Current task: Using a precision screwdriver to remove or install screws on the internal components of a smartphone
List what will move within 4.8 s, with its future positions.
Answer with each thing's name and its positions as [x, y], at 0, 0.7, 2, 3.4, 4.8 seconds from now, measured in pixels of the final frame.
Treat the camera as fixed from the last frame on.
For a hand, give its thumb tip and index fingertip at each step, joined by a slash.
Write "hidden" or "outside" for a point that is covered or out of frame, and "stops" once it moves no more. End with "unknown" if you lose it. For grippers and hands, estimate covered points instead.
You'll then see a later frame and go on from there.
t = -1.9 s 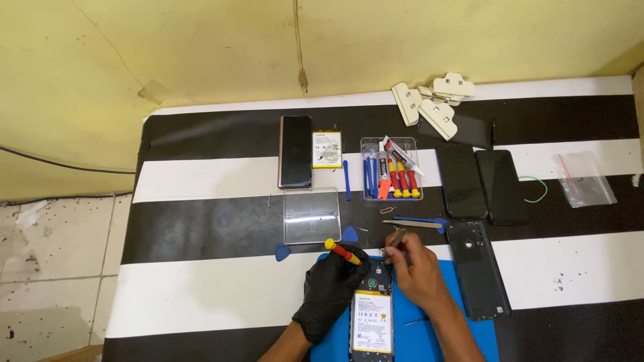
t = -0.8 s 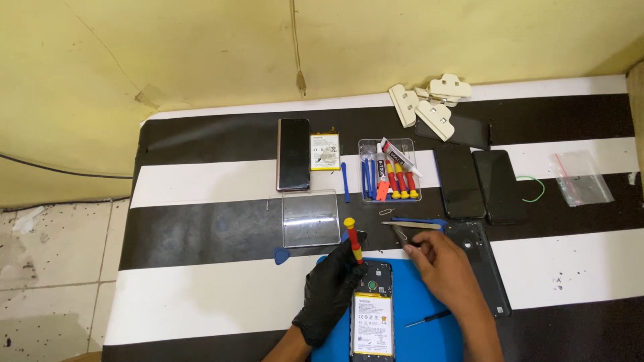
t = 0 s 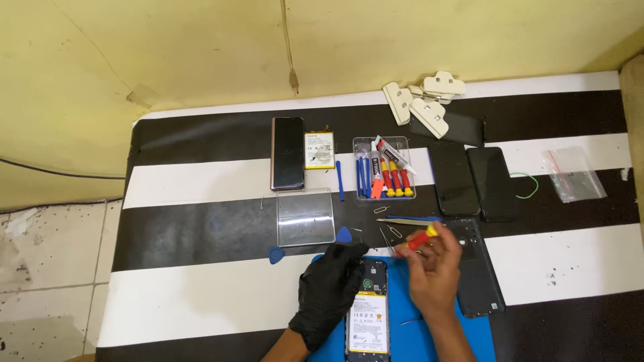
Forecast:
red and yellow precision screwdriver: [416, 242] [392, 252] [391, 252] [339, 241] [348, 247]
metal tweezers: hidden hidden hidden [388, 246] [402, 240]
left hand: [360, 270]/[363, 250] [359, 269]/[362, 254] [357, 270]/[363, 254] [354, 252]/[351, 234] [363, 261]/[362, 247]
right hand: [406, 252]/[437, 223] [388, 260]/[402, 240] [388, 263]/[395, 238] [394, 259]/[396, 251] [397, 248]/[398, 241]

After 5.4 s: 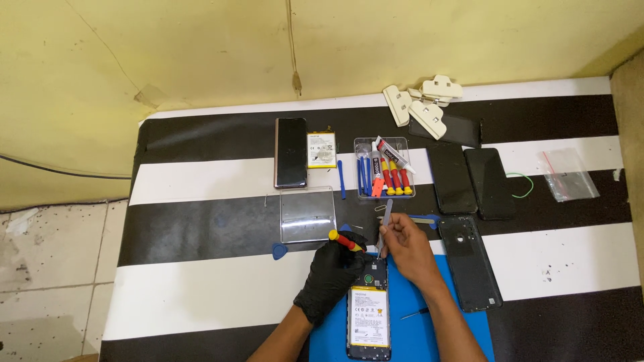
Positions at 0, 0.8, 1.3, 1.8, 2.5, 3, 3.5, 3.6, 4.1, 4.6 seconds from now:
metal tweezers: [384, 226] [394, 227] [392, 227] [386, 231] [395, 230] [394, 228] [408, 226] [413, 225] [424, 224] [426, 225]
right hand: [381, 228]/[379, 228] [389, 231]/[387, 229] [387, 232]/[386, 228] [384, 240]/[382, 234] [389, 234]/[390, 233] [388, 230]/[388, 231] [403, 226]/[404, 225] [406, 227]/[408, 225] [417, 224]/[420, 224] [421, 226]/[424, 224]

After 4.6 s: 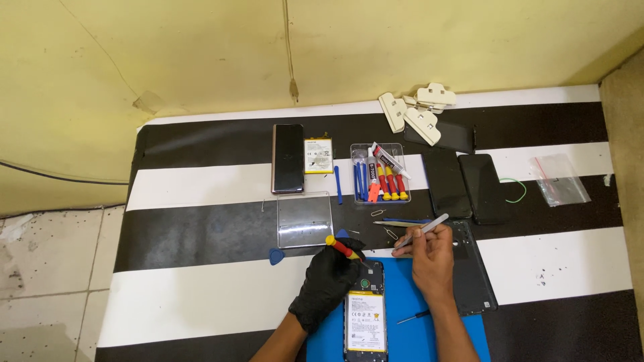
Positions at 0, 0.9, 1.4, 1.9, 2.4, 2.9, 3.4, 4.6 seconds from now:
metal tweezers: [423, 230] [415, 231] [417, 231] [417, 232] [416, 232] [416, 232] [416, 231] [374, 303]
left hand: [359, 264]/[359, 246] [347, 252]/[353, 241] [319, 234]/[333, 225] [315, 227]/[330, 219] [311, 242]/[317, 235] [310, 239]/[315, 231] [318, 244]/[322, 239] unknown
right hand: [417, 231]/[420, 229] [408, 232]/[412, 229] [417, 233]/[418, 229] [415, 233]/[418, 229] [415, 233]/[417, 230] [413, 232]/[415, 228] [414, 232]/[415, 229] [357, 294]/[352, 292]

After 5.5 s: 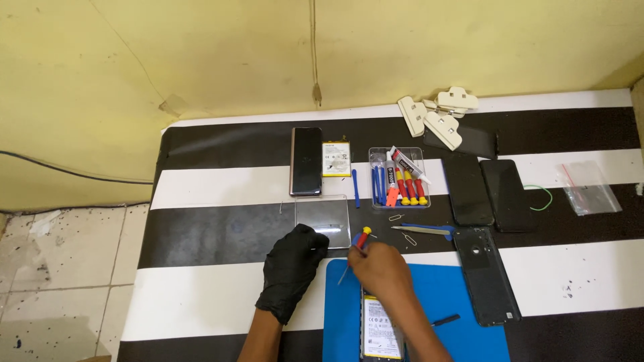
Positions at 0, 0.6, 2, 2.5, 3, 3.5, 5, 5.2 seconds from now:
red and yellow precision screwdriver: [357, 249] [426, 258] [413, 260] stops
metal tweezers: [422, 280] [438, 267] hidden hidden hidden [387, 324] [408, 339] [408, 339]
clear plastic lid: [323, 223] [327, 221] [322, 223] [323, 222] [328, 221] [327, 221] [357, 236] [358, 236]
left hand: [319, 240]/[324, 228] [314, 235]/[319, 235] [304, 226]/[305, 215] [304, 225]/[305, 214] [316, 241]/[325, 228] [318, 250]/[338, 237] [351, 263]/[368, 249] [354, 264]/[369, 250]
right hand: [353, 250]/[358, 267] [421, 261]/[430, 277] [342, 232]/[344, 232] [387, 236]/[387, 236] [398, 307]/[420, 288] [343, 343]/[409, 299] [392, 347]/[418, 328] [372, 361]/[423, 325]

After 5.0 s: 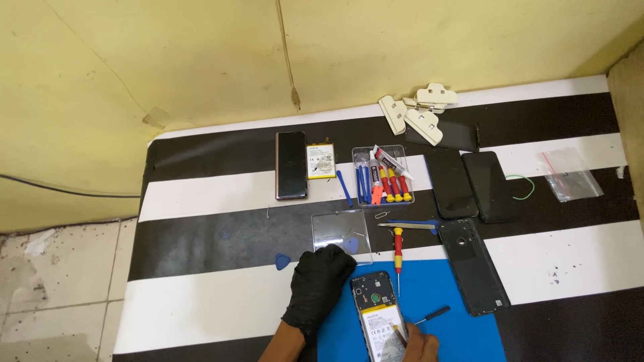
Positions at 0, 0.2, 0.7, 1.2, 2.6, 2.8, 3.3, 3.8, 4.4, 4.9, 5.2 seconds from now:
red and yellow precision screwdriver: [399, 258] [399, 258] [399, 258] [399, 258] [373, 265] [376, 267] [376, 266] [365, 269] [367, 268] [370, 268] [372, 264]
metal tweezers: [401, 337] [400, 338] [388, 338] [422, 265] [416, 273] stops
left hand: [337, 264]/[352, 250] [340, 265]/[354, 250] [340, 265]/[353, 250] [339, 263]/[351, 248] [344, 261]/[351, 243] [344, 262]/[351, 245] [345, 262]/[350, 245] [344, 266]/[349, 250] [322, 242]/[326, 233] [320, 247]/[317, 224] [328, 251]/[326, 230]
right hand: [386, 346]/[411, 326] [367, 361]/[415, 322] [380, 349]/[397, 314] [413, 269]/[433, 258] [365, 283]/[378, 253] [371, 281]/[377, 257] [361, 277]/[367, 266] [356, 285]/[367, 263] [368, 279]/[372, 260] [364, 282]/[376, 259] [370, 281]/[380, 254]

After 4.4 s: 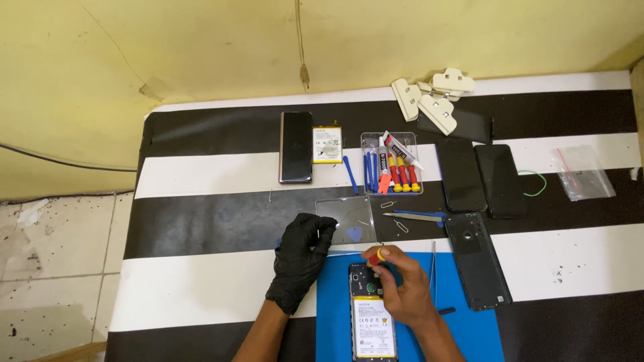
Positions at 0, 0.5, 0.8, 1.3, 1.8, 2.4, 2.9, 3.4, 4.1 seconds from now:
red and yellow precision screwdriver: [375, 259] [378, 259] [380, 255] [376, 260] [379, 255] [375, 257] [375, 258] [362, 255] [346, 239]
left hand: [329, 229]/[333, 221] [325, 234]/[324, 211] [333, 238]/[332, 217] [352, 266]/[350, 219] [349, 262]/[365, 240] [349, 251]/[357, 231] [351, 258]/[362, 235] [362, 265]/[368, 244] [352, 250]/[354, 232]
right hand: [375, 270]/[383, 252] [371, 273]/[386, 251] [377, 271]/[390, 246] [369, 273]/[384, 250] [376, 269]/[385, 244] [379, 264]/[380, 247] [375, 268]/[380, 246] [391, 265]/[397, 240] [434, 279]/[441, 274]

